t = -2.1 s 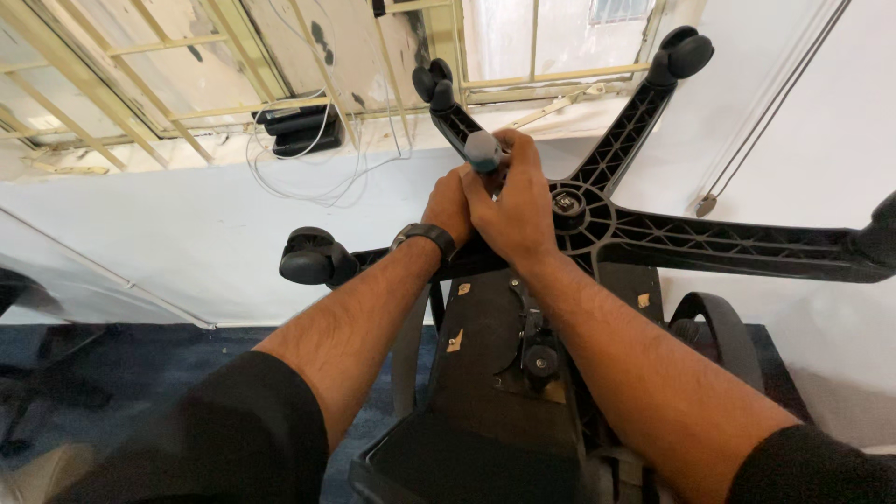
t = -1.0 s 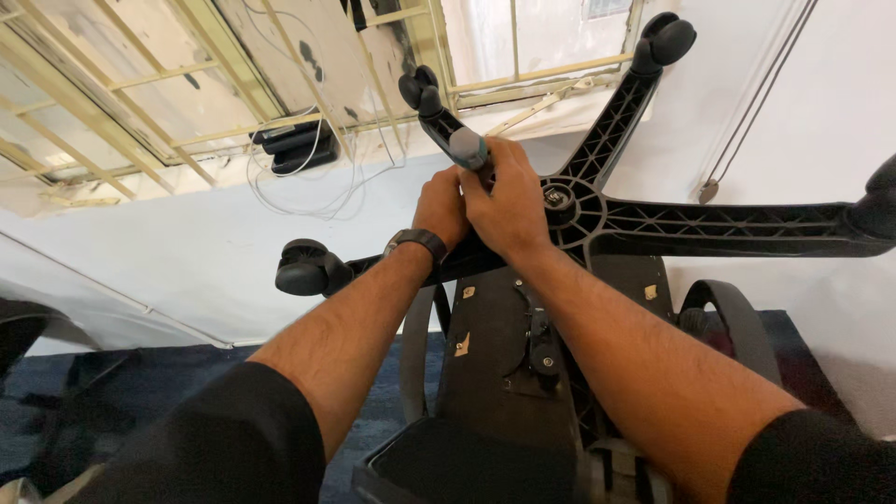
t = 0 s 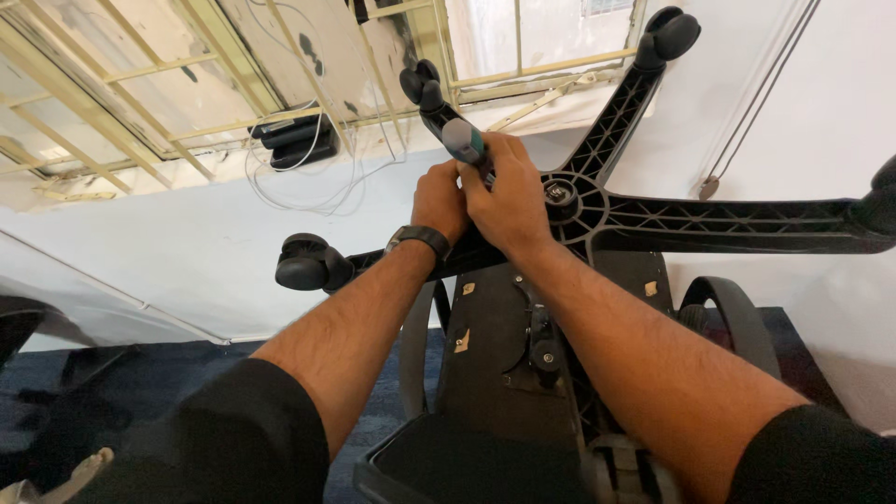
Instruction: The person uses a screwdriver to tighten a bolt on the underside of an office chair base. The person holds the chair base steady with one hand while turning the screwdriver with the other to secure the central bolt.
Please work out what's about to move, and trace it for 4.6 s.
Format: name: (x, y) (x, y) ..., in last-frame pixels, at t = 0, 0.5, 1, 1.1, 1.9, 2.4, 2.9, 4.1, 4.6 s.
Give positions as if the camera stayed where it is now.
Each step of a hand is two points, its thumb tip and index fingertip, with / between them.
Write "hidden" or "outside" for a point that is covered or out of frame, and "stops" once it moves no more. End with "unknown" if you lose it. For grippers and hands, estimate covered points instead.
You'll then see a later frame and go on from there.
right hand: (463, 159)/(472, 138) (457, 162)/(493, 148) (457, 168)/(473, 138) (452, 161)/(484, 150) (454, 167)/(480, 150) (467, 158)/(481, 140) (459, 165)/(479, 131) (461, 158)/(482, 144) (465, 158)/(484, 139)

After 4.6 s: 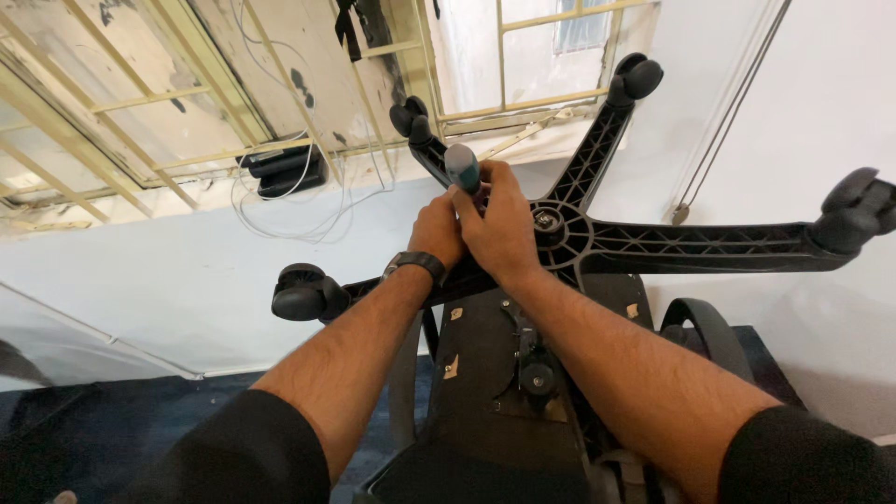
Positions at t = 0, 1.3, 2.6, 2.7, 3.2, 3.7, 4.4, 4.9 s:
screwdriver with grey and teal handle: (463, 169) (463, 183) stops
right hand: (459, 189)/(476, 171) (452, 193)/(480, 171) (451, 195)/(483, 187) (449, 196)/(474, 160) (452, 195)/(483, 189) (457, 196)/(467, 169) (453, 191)/(478, 181) (453, 194)/(476, 165)

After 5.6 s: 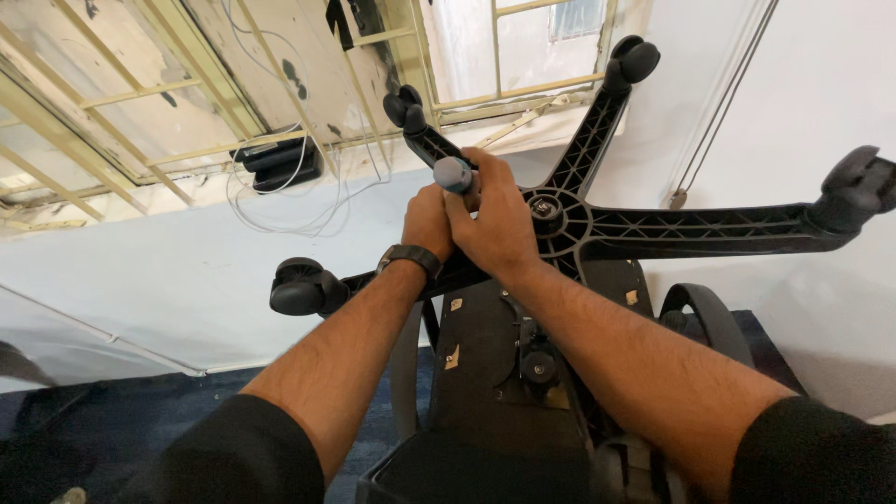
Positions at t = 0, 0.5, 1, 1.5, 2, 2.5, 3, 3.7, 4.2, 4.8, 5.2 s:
right hand: (450, 191)/(468, 156) (452, 189)/(484, 177) (451, 189)/(475, 156) (452, 186)/(470, 168) (453, 189)/(466, 156) (444, 188)/(466, 172) (444, 194)/(466, 159) (442, 191)/(457, 170) (449, 194)/(471, 182) (445, 195)/(466, 178) (439, 196)/(468, 171)

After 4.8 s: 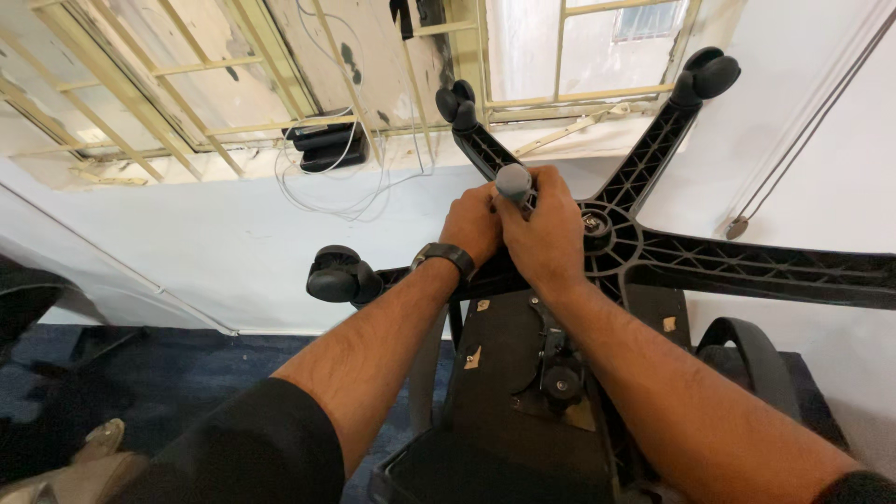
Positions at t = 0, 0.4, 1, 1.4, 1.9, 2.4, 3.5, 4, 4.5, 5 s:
screwdriver with grey and teal handle: (515, 186) (518, 187) (508, 174) (517, 163) (514, 159) (515, 158) (517, 171) (518, 179) stops
right hand: (500, 192)/(524, 176) (494, 192)/(527, 170) (502, 192)/(527, 173) (505, 186)/(526, 167) (513, 184)/(526, 158) (514, 185)/(531, 162) (510, 185)/(527, 169) (508, 186)/(524, 160) (507, 189)/(532, 172) (508, 185)/(534, 177)

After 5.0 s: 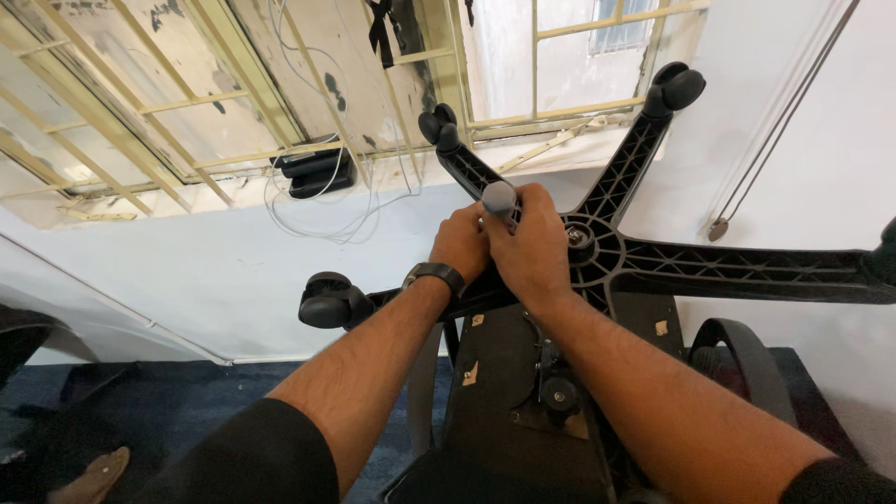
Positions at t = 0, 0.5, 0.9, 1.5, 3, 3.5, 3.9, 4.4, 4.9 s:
screwdriver with grey and teal handle: (501, 202) (501, 210) (492, 210) (483, 211) (479, 220) (482, 199) (491, 204) stops
right hand: (488, 208)/(512, 199) (486, 213)/(501, 190) (481, 213)/(507, 199) (479, 220)/(501, 183) (481, 227)/(494, 195) (485, 222)/(490, 183) (486, 215)/(493, 183) (488, 213)/(513, 189) (492, 214)/(510, 195)

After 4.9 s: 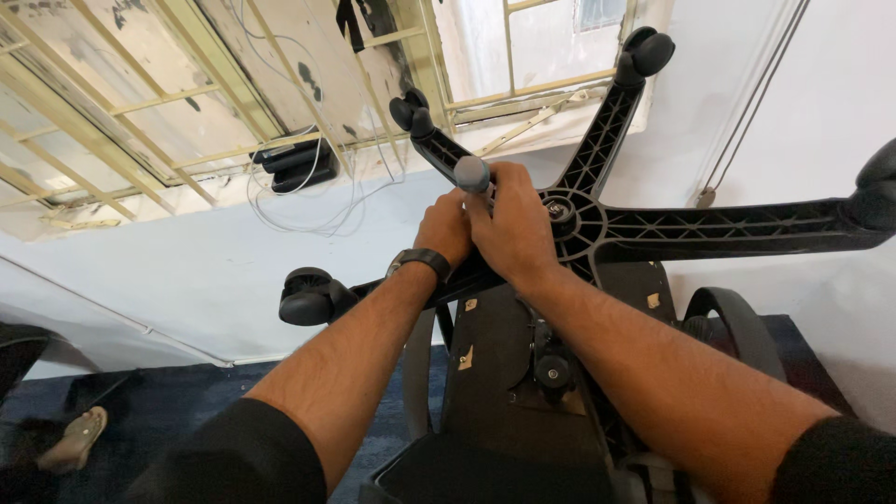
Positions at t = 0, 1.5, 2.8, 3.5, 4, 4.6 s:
left hand: (476, 207)/(475, 203) (464, 206)/(456, 209) (477, 202)/(472, 193) (471, 201)/(468, 198) (486, 206)/(483, 194) (483, 201)/(484, 195)
right hand: (471, 192)/(489, 172) (463, 198)/(470, 168) (470, 190)/(478, 162) (460, 196)/(475, 165) (460, 200)/(478, 162) (466, 200)/(482, 163)

